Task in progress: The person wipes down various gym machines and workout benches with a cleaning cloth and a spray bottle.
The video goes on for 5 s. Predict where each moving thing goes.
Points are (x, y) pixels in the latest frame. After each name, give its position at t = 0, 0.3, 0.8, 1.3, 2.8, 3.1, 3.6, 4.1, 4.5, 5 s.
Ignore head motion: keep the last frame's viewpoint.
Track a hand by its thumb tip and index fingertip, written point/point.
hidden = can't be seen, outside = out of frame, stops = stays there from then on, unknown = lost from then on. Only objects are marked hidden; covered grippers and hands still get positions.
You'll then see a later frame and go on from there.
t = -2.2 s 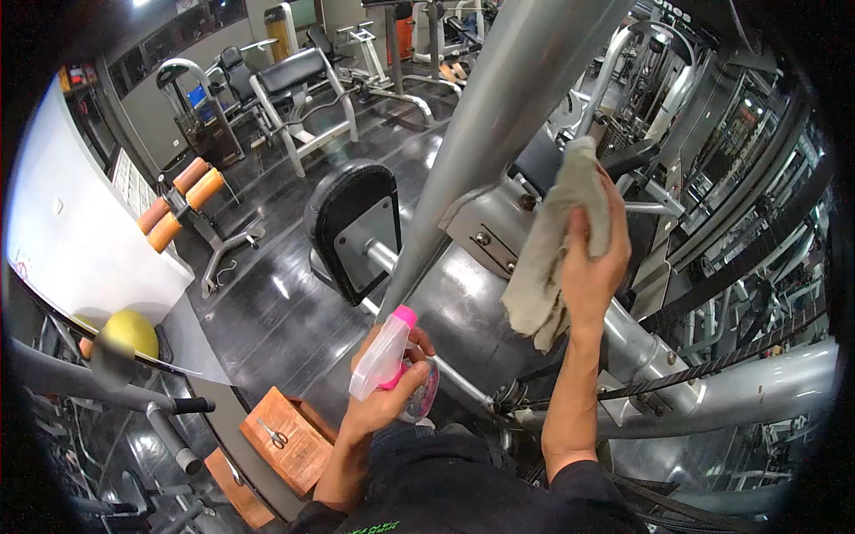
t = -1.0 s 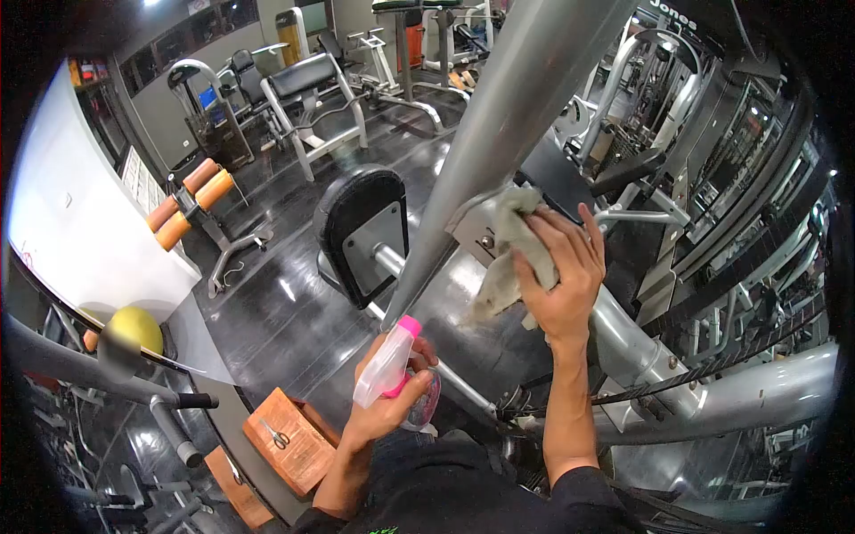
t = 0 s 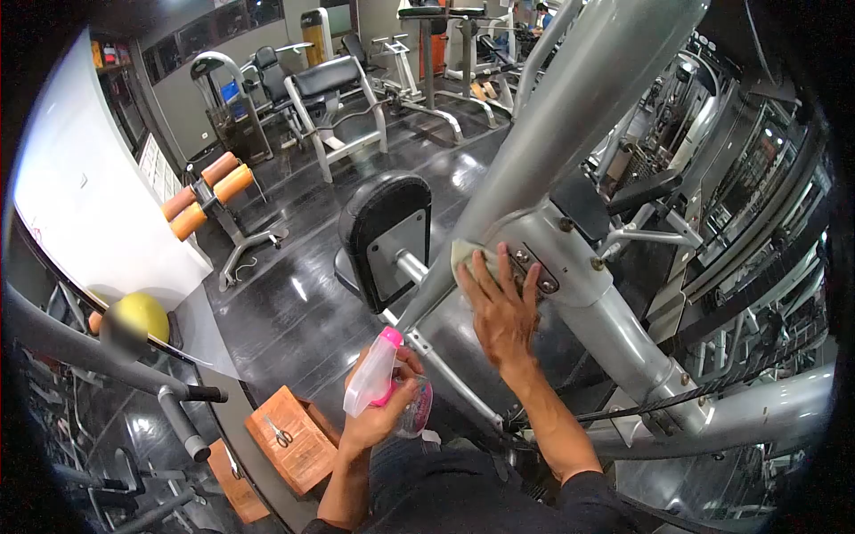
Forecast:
grey-green cleaning cloth: (474, 260) (445, 315) (472, 317) (493, 325) (520, 351) (570, 248) (618, 319) (599, 289) (608, 300) (619, 297)
clear spray bottle with pink nozzle: (385, 380) (383, 380) (376, 380) (386, 372) (414, 378) (431, 376) (462, 373) (461, 375) (445, 378) (440, 381)
left hand: (416, 384)/(406, 361) (414, 383)/(402, 357) (403, 379)/(391, 353) (416, 376)/(406, 345) (446, 382)/(436, 359) (461, 383)/(453, 357) (493, 382)/(488, 352) (493, 384)/(487, 359) (478, 385)/(469, 361) (473, 391)/(466, 366)
right hand: (484, 295)/(466, 267) (460, 303)/(470, 273) (477, 294)/(460, 283) (490, 292)/(490, 269) (507, 329)/(506, 306) (566, 288)/(568, 237) (613, 335)/(637, 302) (587, 305)/(624, 257) (614, 285)/(640, 253) (624, 283)/(650, 257)

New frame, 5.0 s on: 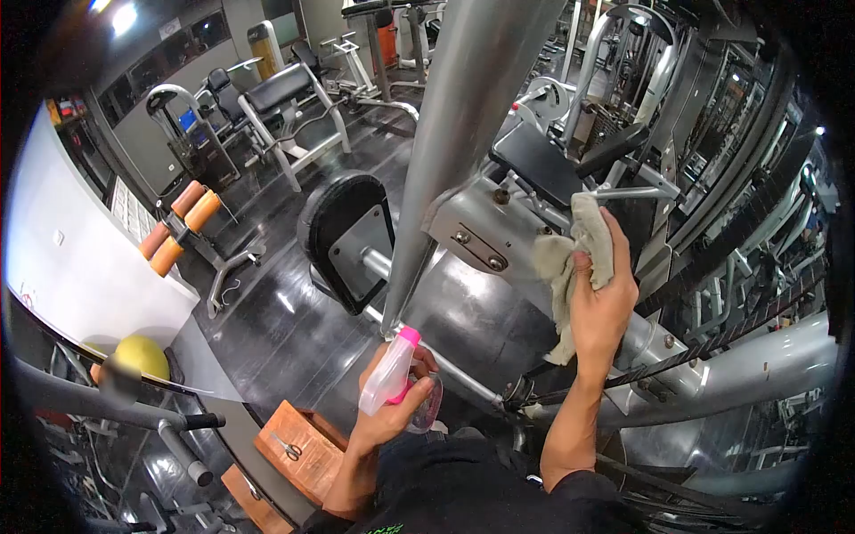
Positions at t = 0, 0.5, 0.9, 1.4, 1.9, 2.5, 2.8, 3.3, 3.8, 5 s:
grey-green cleaning cloth: (574, 264) (515, 231) (537, 224) (537, 217) (493, 233) (515, 227) (498, 235) (503, 229) (410, 257) (426, 200)
clear spray bottle with pink nozzle: (398, 378) (400, 385) (414, 392) (399, 384) (406, 383) (402, 384) (399, 387) (402, 387) (390, 388) (328, 347)
left hand: (432, 384)/(423, 358) (434, 395)/(428, 361) (446, 406)/(444, 373) (429, 390)/(422, 364) (436, 391)/(427, 362) (433, 391)/(425, 366) (427, 392)/(423, 364) (430, 393)/(426, 366) (417, 393)/(412, 368) (353, 350)/(350, 329)
right hand: (578, 248)/(604, 215) (503, 212)/(523, 173) (529, 201)/(534, 167) (529, 188)/(543, 154) (504, 251)/(483, 212) (504, 235)/(505, 181) (502, 260)/(481, 212) (507, 245)/(499, 193) (444, 288)/(404, 247) (388, 206)/(375, 167)

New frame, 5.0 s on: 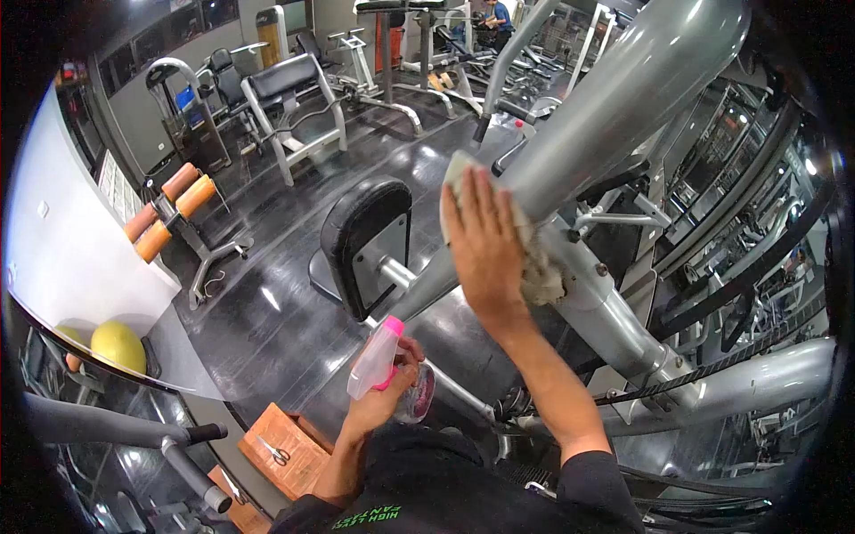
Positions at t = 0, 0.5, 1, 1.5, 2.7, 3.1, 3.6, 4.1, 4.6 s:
grey-green cleaning cloth: (501, 227) (407, 293) (575, 93) (635, 157) (502, 264) (563, 161) (617, 237) (558, 252) (580, 228)
clear spray bottle with pink nozzle: (387, 367) (366, 383) (395, 380) (407, 383) (414, 394) (423, 396) (395, 391) (398, 388) (397, 384)
left hand: (416, 371)/(411, 349) (392, 383)/(386, 361) (424, 382)/(419, 359) (435, 388)/(434, 366) (445, 400)/(439, 373) (452, 401)/(449, 376) (421, 393)/(415, 369) (423, 389)/(421, 369) (422, 386)/(417, 365)
right hand: (460, 227)/(451, 185) (409, 290)/(397, 255) (588, 132)/(550, 81) (618, 135)/(624, 76) (523, 281)/(485, 250) (559, 212)/(541, 167) (620, 235)/(629, 212) (560, 279)/(552, 237) (585, 239)/(609, 202)

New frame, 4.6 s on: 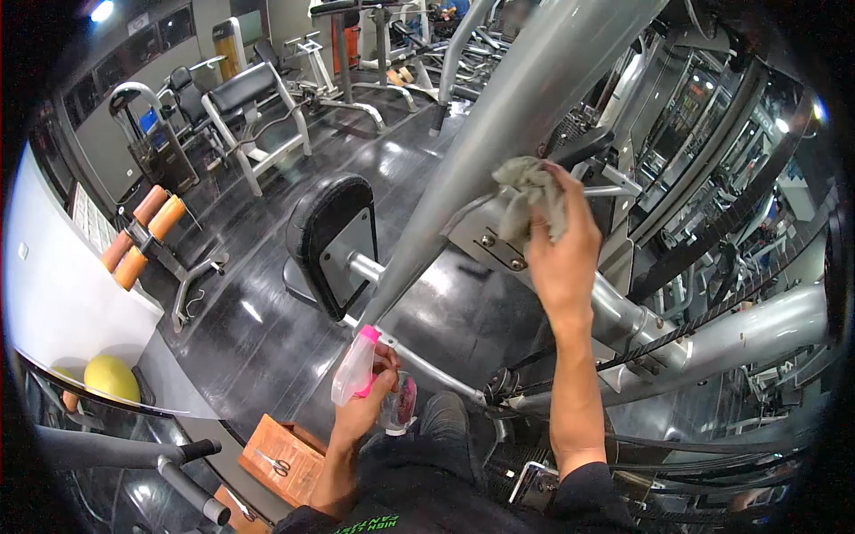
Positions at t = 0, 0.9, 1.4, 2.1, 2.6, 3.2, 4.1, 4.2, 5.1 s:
grey-green cleaning cloth: (529, 195) (544, 215) (546, 233) (548, 223) (552, 221) (371, 288) (359, 229) (335, 264) (360, 194)
clear spray bottle with pink nozzle: (367, 374) (375, 374) (364, 379) (317, 362) (326, 353) (313, 346) (275, 305) (277, 304) (276, 297)
left hand: (392, 373)/(386, 353) (399, 372)/(394, 349) (390, 379)/(383, 356) (330, 346)/(326, 352) (339, 342)/(332, 347) (328, 335)/(324, 336) (287, 292)/(284, 291) (289, 290)/(286, 291) (289, 284)/(285, 282)
right hand: (535, 206)/(556, 165) (550, 207)/(552, 165) (548, 240)/(542, 204) (553, 223)/(560, 193) (556, 223)/(567, 193) (375, 290)/(386, 265) (351, 242)/(362, 222) (334, 285)/(331, 257) (350, 206)/(364, 189)

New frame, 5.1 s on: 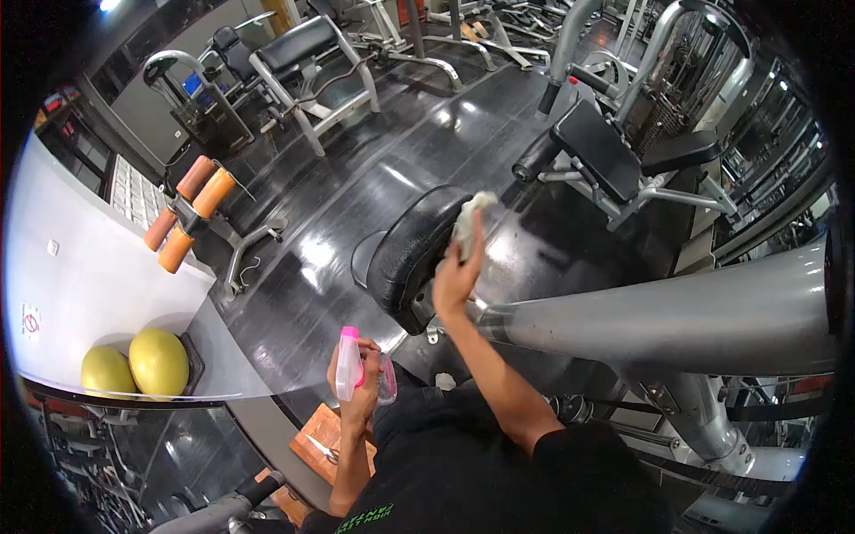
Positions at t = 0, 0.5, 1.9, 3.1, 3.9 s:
grey-green cleaning cloth: (469, 223) (467, 204) (428, 357) (424, 327) (460, 295)
clear spray bottle with pink nozzle: (358, 367) (342, 376) (365, 372) (350, 389) (352, 386)
left hand: (375, 353)/(369, 346) (360, 358)/(354, 351) (391, 361)/(385, 349) (364, 373)/(359, 366) (366, 368)/(361, 363)
right hand: (456, 239)/(474, 216) (463, 209)/(478, 184) (437, 332)/(437, 307) (432, 316)/(432, 304) (456, 312)/(447, 286)

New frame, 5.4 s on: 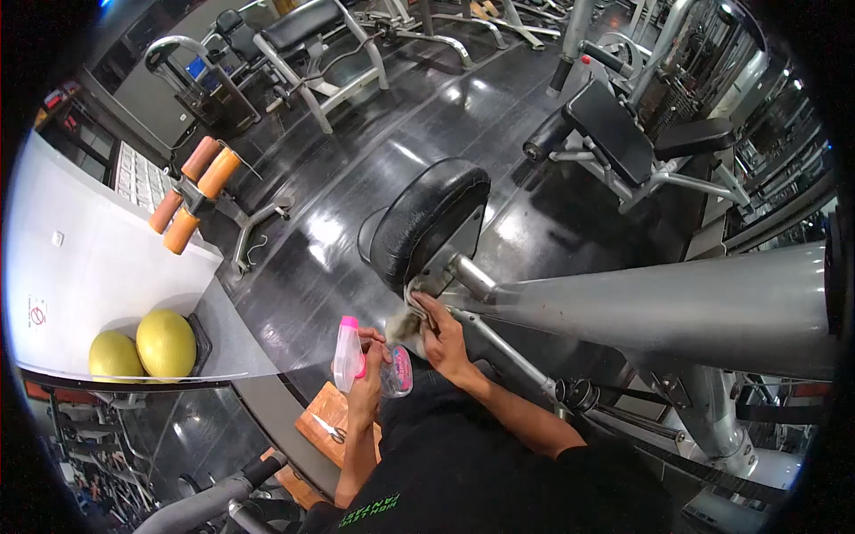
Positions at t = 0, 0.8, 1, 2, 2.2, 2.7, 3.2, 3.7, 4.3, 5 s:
grey-green cleaning cloth: (407, 323) (449, 289) (431, 177) (437, 123) (406, 192) (446, 147) (392, 259) (446, 181) (399, 282) (381, 245)
clear spray bottle with pink nozzle: (363, 358) (363, 358) (358, 363) (326, 374) (325, 373) (342, 370) hidden hidden (346, 390) (338, 399)
left hand: (378, 342)/(375, 333) (381, 343)/(376, 334) (377, 347)/(371, 340) (335, 357)/(333, 351) (332, 355)/(329, 350) (353, 351)/(351, 348) unknown
right hand: (429, 324)/(419, 295) (464, 280)/(474, 244) (441, 200)/(442, 162) (440, 150)/(439, 125) (399, 226)/(382, 209) (459, 137)/(458, 115) (381, 304)/(375, 293) (474, 151)/(474, 128) (383, 317)/(366, 308) (378, 237)/(364, 220)

